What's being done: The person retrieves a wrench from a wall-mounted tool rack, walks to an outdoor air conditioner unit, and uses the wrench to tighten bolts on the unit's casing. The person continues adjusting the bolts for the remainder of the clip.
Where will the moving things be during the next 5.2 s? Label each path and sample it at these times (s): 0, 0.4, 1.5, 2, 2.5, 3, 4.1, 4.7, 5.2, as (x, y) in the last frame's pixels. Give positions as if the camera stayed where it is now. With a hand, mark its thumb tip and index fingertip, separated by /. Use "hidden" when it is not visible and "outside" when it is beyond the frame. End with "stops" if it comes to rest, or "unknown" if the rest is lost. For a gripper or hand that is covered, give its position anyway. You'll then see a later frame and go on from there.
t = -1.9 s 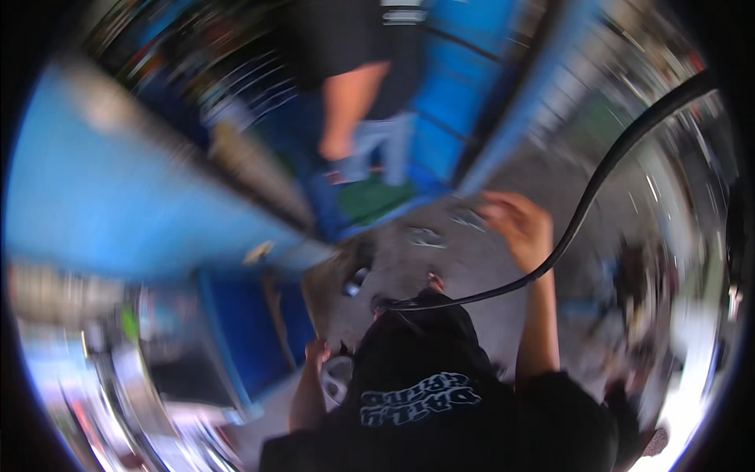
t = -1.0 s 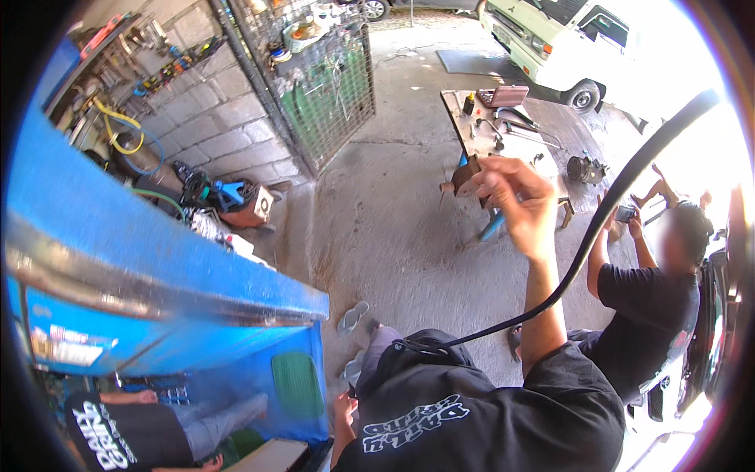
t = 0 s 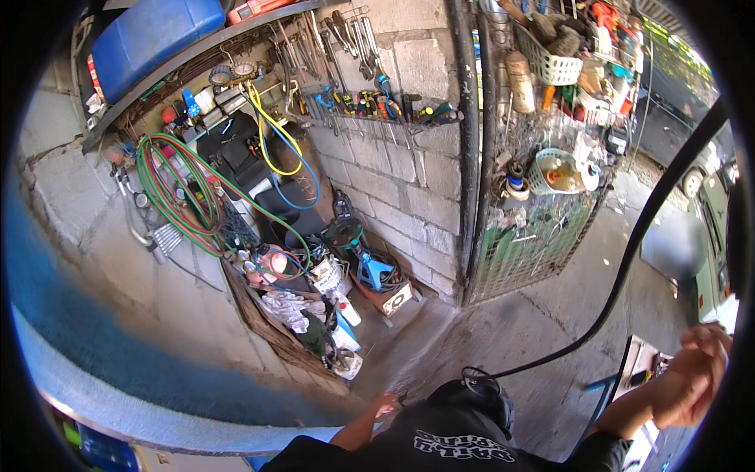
small silver wrench: hidden hidden hidden hidden (316, 120) (337, 162) hidden (574, 260) hidden
left hand: (396, 395)/(397, 397) (373, 314)/(368, 316) (325, 114)/(325, 111) (324, 112)/(324, 111) (319, 111)/(321, 108) (340, 164)/(342, 169) (484, 296)/(476, 301) (576, 259)/(570, 265) (580, 284)/(581, 287)

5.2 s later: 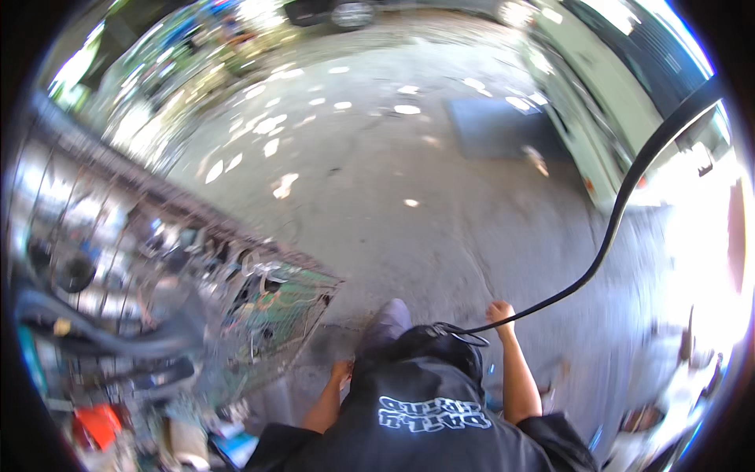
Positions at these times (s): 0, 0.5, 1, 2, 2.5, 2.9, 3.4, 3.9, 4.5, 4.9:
small silver wrench: hidden hidden hidden (471, 330) (403, 393) (382, 450) outside outside outside hidden
left hand: (351, 359)/(354, 365) (354, 256)/(356, 261) (346, 247)/(354, 251) (467, 322)/(465, 325) (400, 392)/(402, 388) (378, 450)/(382, 443) outside outside outside unknown
right hand: (492, 306)/(490, 307) (486, 255)/(488, 258) (406, 145)/(407, 148) (348, 267)/(350, 262) (327, 312)/(328, 309) (299, 416)/(300, 414) (292, 461)/(293, 457) outside outside unknown

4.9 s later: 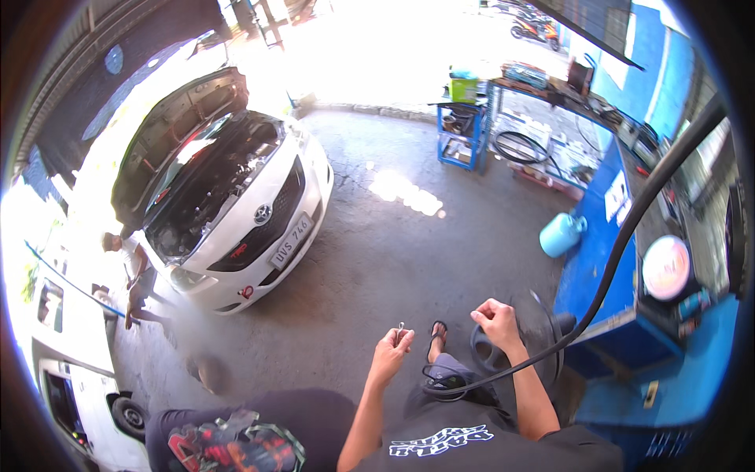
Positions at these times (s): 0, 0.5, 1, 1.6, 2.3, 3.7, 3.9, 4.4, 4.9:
small silver wrench: (400, 330) (381, 226) (442, 102) (498, 72) (521, 76) hidden hidden (545, 80) (530, 106)
blue-handled ratchet: hidden hidden (529, 72) (529, 72) (523, 73) (544, 95) (543, 101) (537, 108) (515, 97)
left hand: (411, 335)/(410, 340) (388, 226)/(384, 236) (446, 104)/(438, 108) (501, 73)/(496, 76) (523, 76)/(516, 79) (527, 74)/(524, 74) (526, 72)/(524, 72) (543, 79)/(544, 81) (524, 103)/(523, 112)
right hand: (476, 312)/(479, 314) (462, 147)/(465, 153) (516, 129)/(517, 131) (527, 76)/(528, 77) (517, 74)/(520, 74) (544, 95)/(544, 98) (543, 100)/(543, 104) (538, 107)/(539, 113) (519, 98)/(521, 103)

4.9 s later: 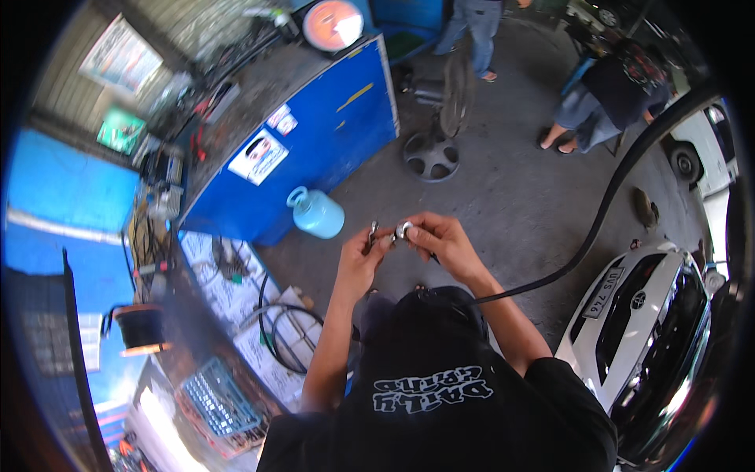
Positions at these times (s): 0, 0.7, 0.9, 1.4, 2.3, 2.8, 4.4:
small silver wrench: (372, 232) (551, 119) (604, 145) (661, 152) (697, 160) (689, 124) (659, 58)
blue-handled ratchet: (415, 240) (571, 145) (615, 166) (671, 163) (704, 163) (696, 127) (663, 58)
left hand: (387, 237)/(393, 232) (557, 130)/(551, 137) (606, 151)/(599, 157) (667, 167)/(662, 171) (698, 163)/(697, 163) (692, 128)/(691, 128) (661, 60)/(660, 60)
right hand: (409, 232)/(401, 231) (571, 137)/(560, 136) (615, 159)/(606, 154) (672, 169)/(668, 166) (701, 164)/(700, 165) (694, 129)/(694, 127) (662, 60)/(662, 59)

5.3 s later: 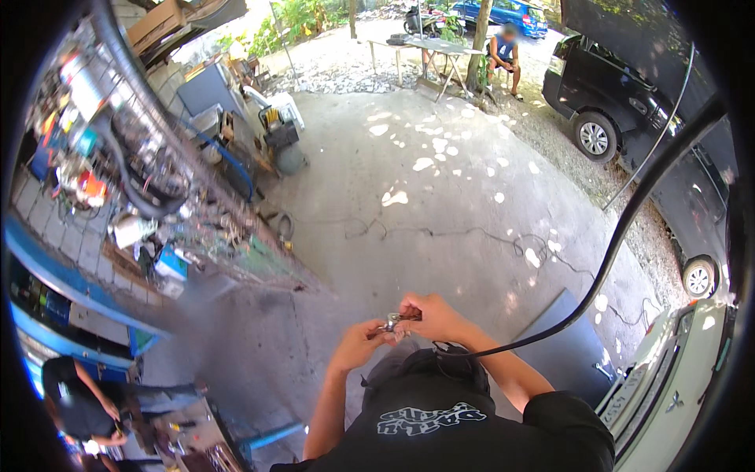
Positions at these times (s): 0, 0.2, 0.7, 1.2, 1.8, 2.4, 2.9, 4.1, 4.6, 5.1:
small silver wrench: (377, 330) (387, 235) (389, 114) (369, 79) hidden hidden (344, 53) (378, 48) (388, 47) (385, 45)
blue-handled ratchet: (405, 317) (413, 219) (402, 98) (378, 71) (394, 47) (397, 60) (401, 55) (390, 40) (388, 40) (384, 38)
left hand: (391, 336)/(394, 330) (398, 239)/(401, 237) (399, 114)/(393, 116) (374, 79)/(373, 80) (357, 84)/(358, 88) (341, 91)/(343, 91) (344, 52)/(345, 54) (379, 47)/(380, 49) (389, 46)/(390, 47) (385, 45)/(386, 45)
right hand: (400, 328)/(407, 316) (409, 227)/(418, 220) (400, 100)/(400, 100) (374, 71)/(380, 73) (391, 47)/(396, 48) (393, 60)/(397, 62) (397, 54)/(400, 56) (391, 38)/(391, 40) stops

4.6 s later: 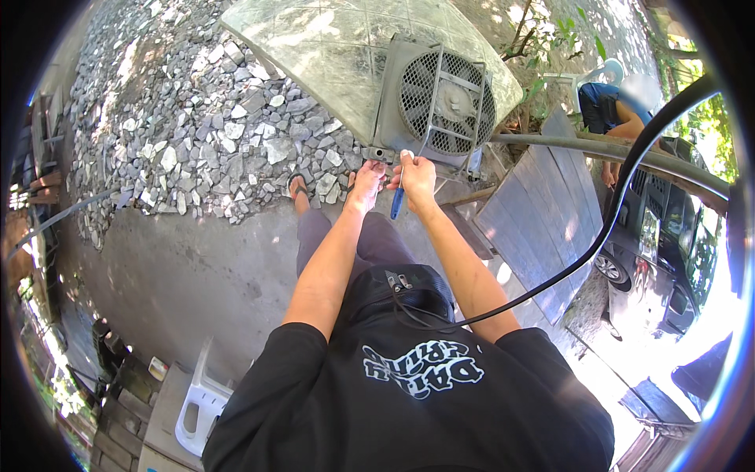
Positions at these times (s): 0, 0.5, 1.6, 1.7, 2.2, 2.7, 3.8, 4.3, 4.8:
small silver wrench: (376, 168) (354, 142) (364, 153) (364, 154) (362, 149) (357, 152) stops
blue-handled ratchet: (399, 192) (371, 172) (363, 168) (364, 169) (367, 169) (365, 173) (351, 167) (362, 175) (362, 176)
left hand: (384, 166)/(387, 163) (360, 147)/(361, 141) (367, 148)/(364, 143) (367, 150)/(364, 142) (363, 146)/(366, 143) (361, 151)/(362, 148) (360, 155)/(360, 148) (344, 141)/(355, 145) (341, 138)/(357, 145)
right hand: (404, 150)/(400, 165) (379, 129)/(375, 144) (377, 127)/(371, 140) (377, 128)/(371, 141) (376, 127)/(371, 140) (373, 132)/(370, 145) (376, 132)/(369, 142) (372, 135)/(370, 148) (372, 134)/(361, 153)

